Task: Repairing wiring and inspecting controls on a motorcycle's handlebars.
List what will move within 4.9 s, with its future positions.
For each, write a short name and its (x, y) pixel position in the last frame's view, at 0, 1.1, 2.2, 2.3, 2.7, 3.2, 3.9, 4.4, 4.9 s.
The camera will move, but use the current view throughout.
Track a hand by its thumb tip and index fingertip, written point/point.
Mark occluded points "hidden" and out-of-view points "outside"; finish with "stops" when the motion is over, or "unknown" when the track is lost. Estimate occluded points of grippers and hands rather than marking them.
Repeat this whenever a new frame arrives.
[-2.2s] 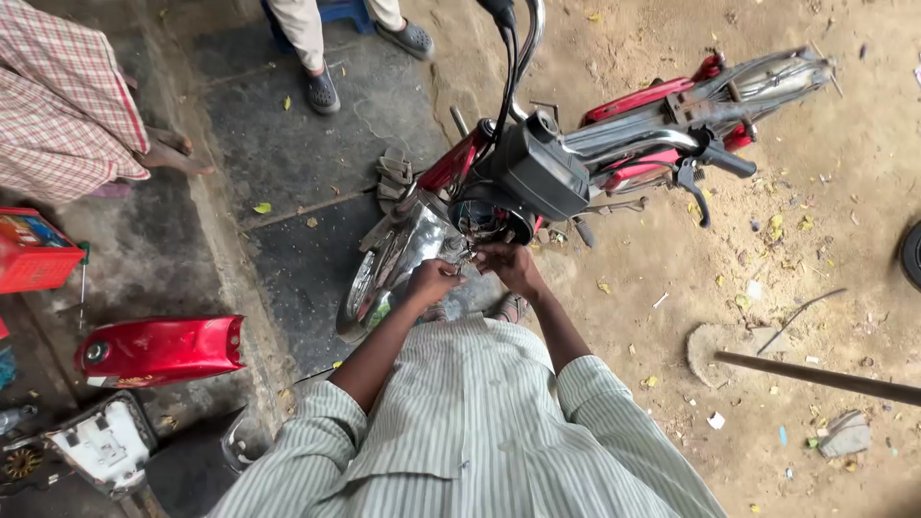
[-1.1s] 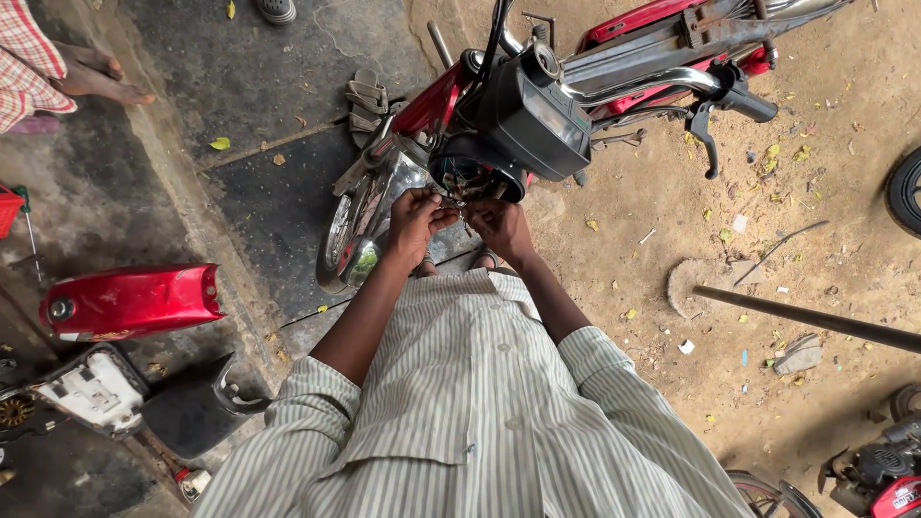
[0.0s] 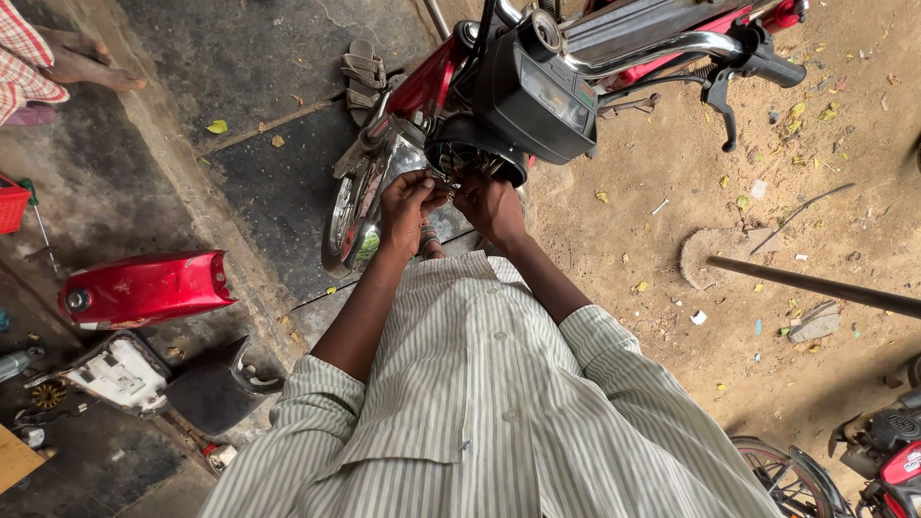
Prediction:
bundle of coloured wires: (448, 184) (450, 179) (449, 181) (450, 181) (455, 181) (460, 180) (458, 182) (459, 183) (467, 185)
left hand: (427, 180)/(428, 175) (434, 183)/(440, 170) (434, 184)/(436, 173) (434, 185)/(437, 172) (436, 184)/(440, 175) (448, 190)/(452, 177) (444, 190)/(447, 181) (442, 185)/(446, 178) (454, 194)/(456, 192)

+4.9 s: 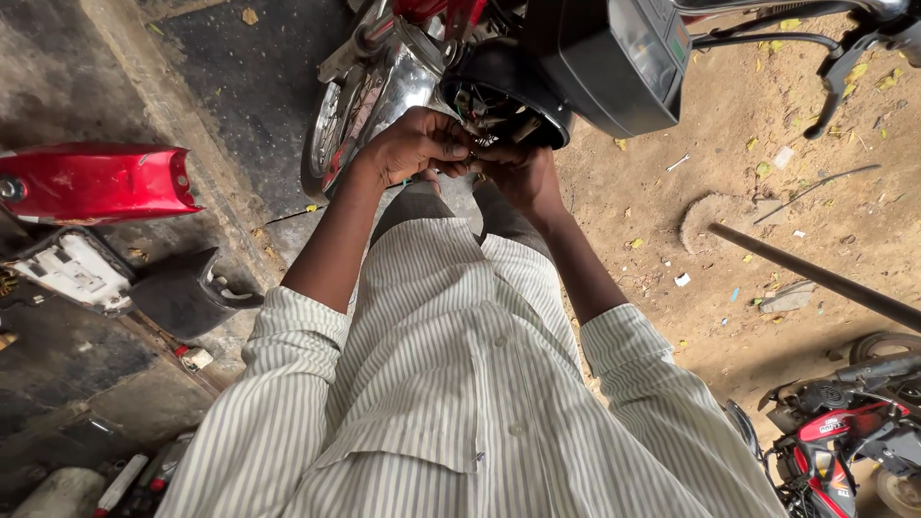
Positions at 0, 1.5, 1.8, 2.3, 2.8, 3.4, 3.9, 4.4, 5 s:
bundle of coloured wires: (482, 142) (460, 143) (473, 150) (474, 162) (477, 157) (462, 156) (466, 153) (473, 150) (487, 154)
left hand: (465, 153)/(467, 148) (422, 154)/(420, 129) (457, 157)/(446, 157) (423, 146)/(442, 162) (437, 166)/(446, 166) (432, 163)/(441, 167) (454, 178)/(453, 173) (458, 162)/(451, 166) (477, 155)/(470, 146)
right hand: (472, 166)/(472, 151) (522, 180)/(523, 174) (479, 189)/(513, 149) (491, 188)/(483, 175) (491, 194)/(493, 172) (469, 185)/(477, 184) (469, 174)/(465, 183) (475, 192)/(471, 187) (478, 203)/(476, 197)

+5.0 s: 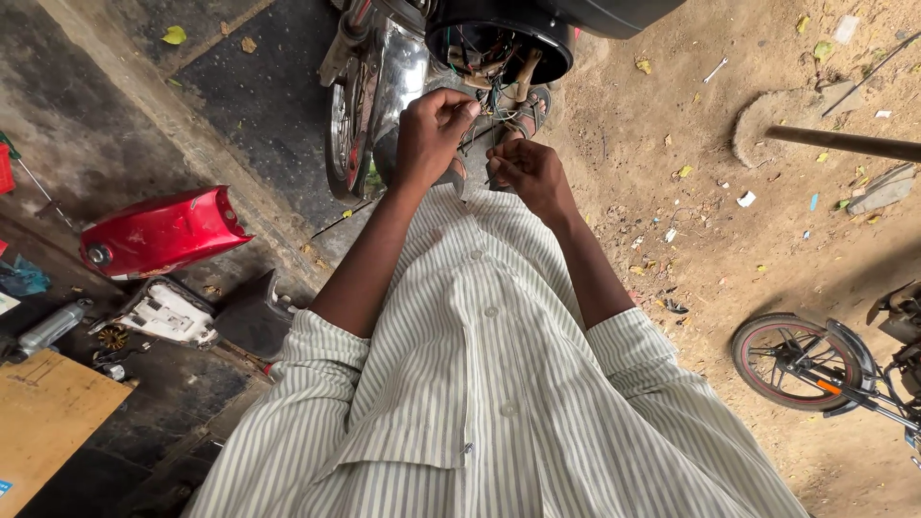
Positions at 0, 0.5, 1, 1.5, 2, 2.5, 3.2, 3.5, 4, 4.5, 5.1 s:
bundle of coloured wires: (492, 109) (493, 113) (492, 114) (495, 114) (492, 116) (486, 113) (493, 117) (503, 108) (505, 107) (505, 119) (476, 99)
left hand: (480, 112)/(473, 105) (464, 124)/(468, 112) (463, 132)/(471, 121) (478, 153)/(475, 117) (473, 142)/(479, 131) (476, 137)/(480, 130) (462, 131)/(466, 118) (494, 145)/(496, 120) (479, 127)/(510, 100) (489, 129)/(498, 118) (463, 108)/(470, 103)
right hand: (495, 162)/(492, 157) (505, 156)/(503, 154) (507, 155)/(506, 152) (513, 157)/(508, 154) (507, 154)/(503, 154) (489, 139)/(485, 147) (526, 122)/(526, 149) (516, 150)/(516, 181) (505, 162)/(518, 179) (521, 153)/(531, 141) (482, 121)/(481, 107)

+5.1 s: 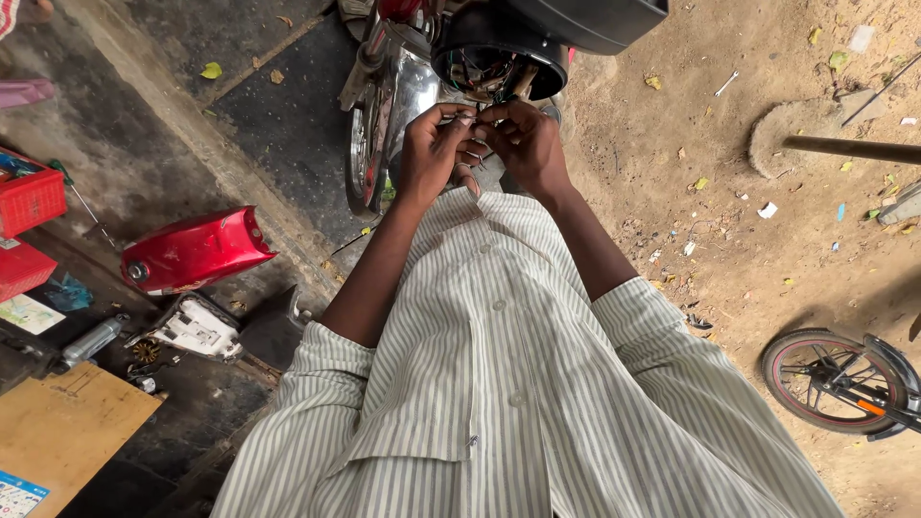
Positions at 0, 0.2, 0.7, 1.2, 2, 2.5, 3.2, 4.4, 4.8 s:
bundle of coloured wires: (481, 109) (479, 115) (491, 116) (500, 99) (498, 102) (495, 104) (480, 106) (496, 104) (499, 105)
left hand: (467, 117)/(474, 113) (454, 112)/(457, 111) (466, 135)/(482, 132) (492, 124)/(486, 88) (492, 75)/(483, 56) (495, 63)/(482, 47) (468, 94)/(460, 73) (494, 86)/(480, 84) (488, 88)/(484, 96)
right hand: (487, 129)/(485, 117) (480, 147)/(486, 139) (502, 189)/(492, 174) (517, 84)/(515, 103) (522, 118)/(531, 103) (500, 110)/(512, 77) (503, 97)/(508, 87) (519, 92)/(528, 89) (515, 117)/(514, 108)

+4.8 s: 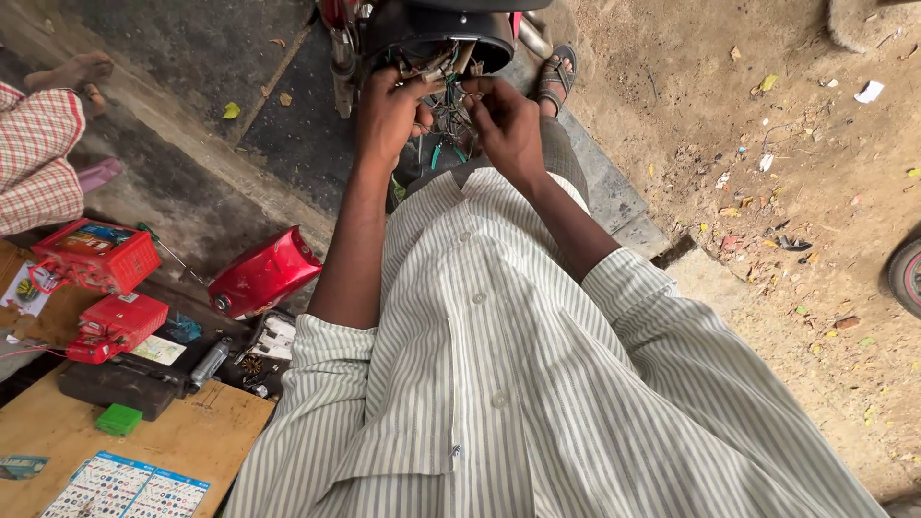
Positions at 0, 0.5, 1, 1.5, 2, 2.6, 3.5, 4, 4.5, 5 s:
bundle of coloured wires: (450, 94) (440, 85) (438, 92) (452, 97) (450, 96) (452, 99) (445, 94) (442, 126) stops
red motorcycle: (443, 17) (443, 17) (443, 17) (443, 17) (443, 17) (443, 17) (443, 17) (443, 17) (443, 17) (448, 39)
left hand: (433, 80)/(435, 87) (431, 80)/(429, 85) (423, 84)/(424, 88) (423, 82)/(422, 76) (423, 107)/(421, 101) (428, 102)/(423, 92) (415, 97)/(405, 81) (397, 180)/(395, 177) (427, 249)/(434, 255) (461, 298)/(463, 299)
right hand: (469, 102)/(467, 92) (459, 89)/(460, 73) (441, 93)/(476, 94) (491, 82)/(487, 91) (488, 88)/(483, 95) (483, 99)/(491, 117) (464, 119)/(464, 105) outside outside outside

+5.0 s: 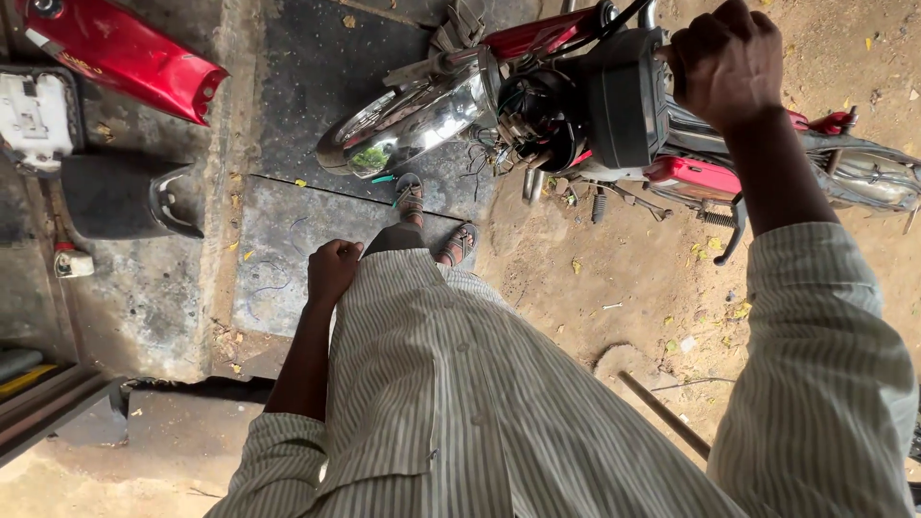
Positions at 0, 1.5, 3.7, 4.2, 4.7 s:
red motorcycle: (626, 104) (626, 28) (756, 111) (775, 116) (717, 112)
left hand: (360, 246)/(353, 251) outside (847, 118)/(842, 148) (859, 101)/(857, 146) (852, 119)/(846, 154)
right hand: (675, 60)/(689, 57) (648, 122)/(651, 127) unknown

